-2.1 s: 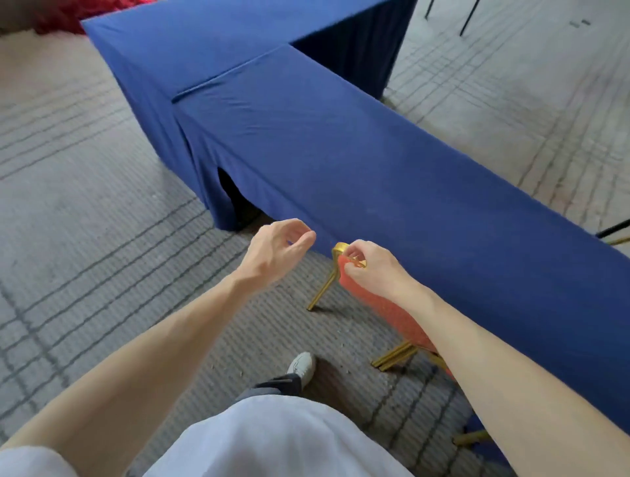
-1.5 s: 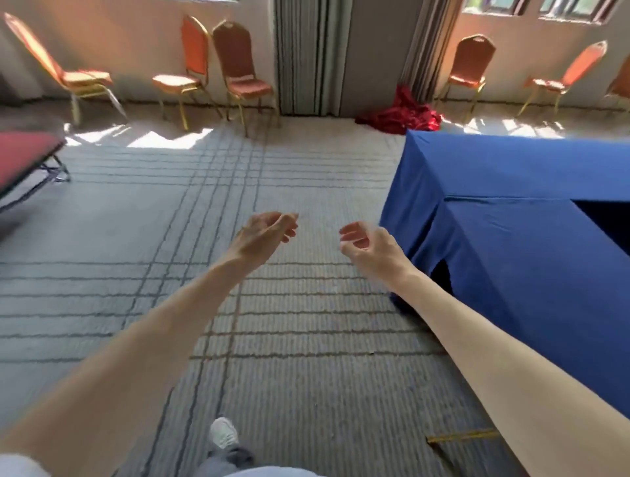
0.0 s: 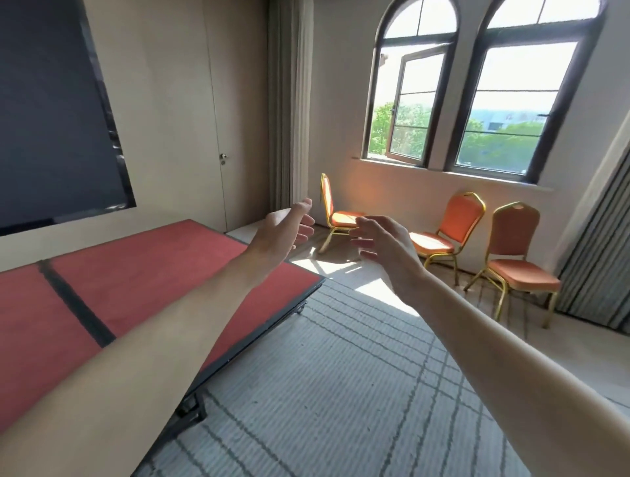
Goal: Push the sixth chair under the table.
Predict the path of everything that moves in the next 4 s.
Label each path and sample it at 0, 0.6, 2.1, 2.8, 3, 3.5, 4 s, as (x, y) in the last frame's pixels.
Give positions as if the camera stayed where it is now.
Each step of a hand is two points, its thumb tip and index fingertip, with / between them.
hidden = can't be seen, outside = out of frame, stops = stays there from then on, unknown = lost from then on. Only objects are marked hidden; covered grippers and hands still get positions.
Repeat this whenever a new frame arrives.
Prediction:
left hand: (308, 202)/(315, 226) (326, 173)/(328, 187) (338, 158)/(338, 164) (311, 158)/(311, 162) (309, 159)/(309, 162) (311, 157)/(310, 162) (320, 168)/(322, 170)
right hand: (359, 219)/(356, 223) (360, 173)/(359, 180) (351, 156)/(352, 158) (321, 159)/(322, 161) (321, 161)/(322, 162) (319, 166)/(323, 167) (321, 174)/(324, 175)

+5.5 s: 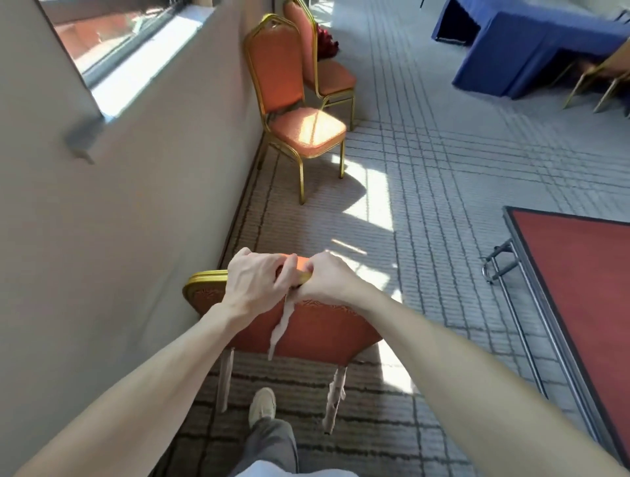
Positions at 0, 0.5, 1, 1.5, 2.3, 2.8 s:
orange gold-framed chair with white ribbon: (292, 323) (308, 298) (314, 265) (358, 230) (401, 203) (419, 190)
left hand: (291, 254)/(277, 278) (312, 184)/(298, 203) (338, 122)/(324, 143) (414, 83)/(395, 100) (462, 81)/(446, 97) (488, 63)/(471, 78)
right hand: (293, 302)/(311, 293) (304, 207)/(324, 210) (326, 151)/(339, 153) (395, 110)/(405, 114) (445, 98)/(453, 104) (473, 75)/(482, 80)

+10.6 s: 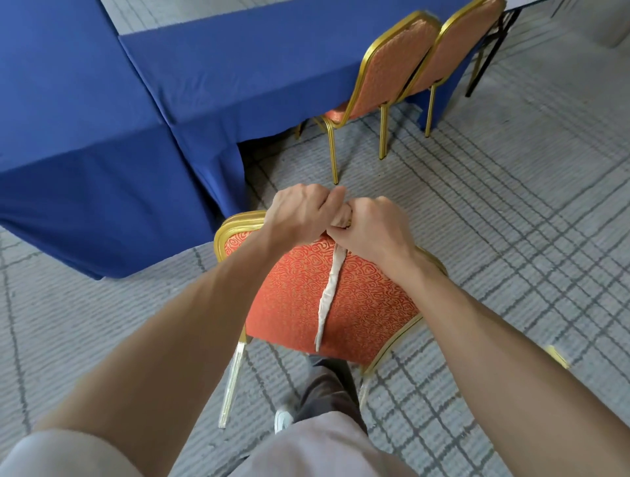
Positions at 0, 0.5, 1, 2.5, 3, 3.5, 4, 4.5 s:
orange gold-framed chair with white ribbon: (320, 300) (345, 199) (341, 117) (329, 33) (333, 56) (320, 57) (313, 40) (308, 43)
left hand: (339, 186)/(321, 213) (352, 116)/(339, 135) (324, 50)/(312, 77) (305, 10)/(308, 32) (328, 24)/(325, 53) (323, 48)/(317, 70) (308, 42)/(304, 62) (308, 44)/(303, 49)

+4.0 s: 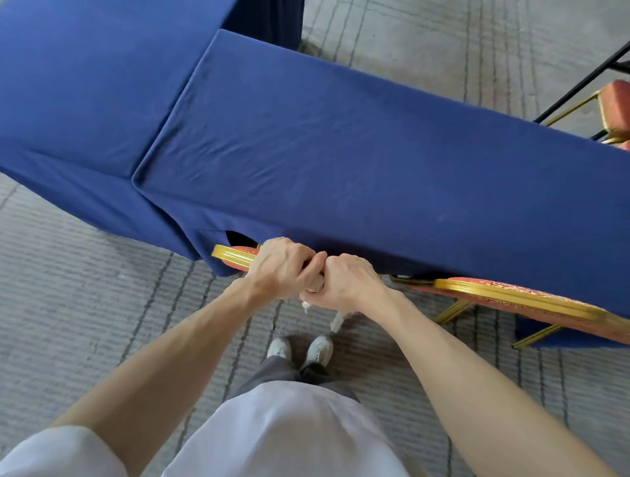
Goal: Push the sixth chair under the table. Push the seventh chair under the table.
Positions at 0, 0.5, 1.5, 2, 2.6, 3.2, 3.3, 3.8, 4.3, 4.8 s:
orange gold-framed chair with white ribbon: (300, 275) (290, 273) (313, 247) (319, 250) hidden hidden hidden hidden hidden hidden
left hand: (320, 250)/(296, 267) (316, 255)/(296, 259) (314, 208)/(303, 223) (191, 163)/(199, 180) unknown
right hand: (304, 286)/(325, 285) (309, 275)/(331, 270) (317, 222)/(318, 228) (197, 181)/(199, 185) outside unknown

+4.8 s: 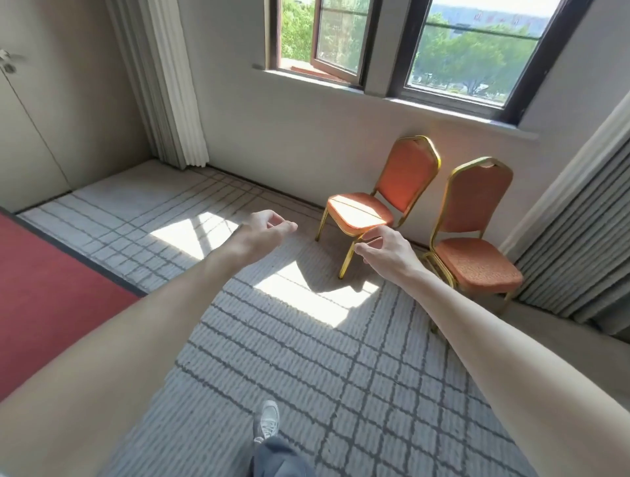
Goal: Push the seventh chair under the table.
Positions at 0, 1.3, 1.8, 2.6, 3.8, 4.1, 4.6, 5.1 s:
orange gold-framed banquet chair: (377, 203) (377, 203) (377, 203) (377, 203) (386, 203) (379, 201) (357, 199) (342, 197)
left hand: (297, 222)/(290, 228) (292, 87)/(293, 91) (316, 86)/(316, 89) (381, 101)/(382, 105) (407, 134)/(408, 138) (400, 129)/(398, 133) (369, 111)/(365, 122) (358, 111)/(355, 119)
right hand: (356, 242)/(361, 236) (321, 101)/(328, 102) (339, 100)/(345, 103) (387, 111)/(392, 116) (425, 130)/(424, 136) (414, 131)/(414, 138) (384, 124)/(385, 128) (361, 115)/(360, 118)

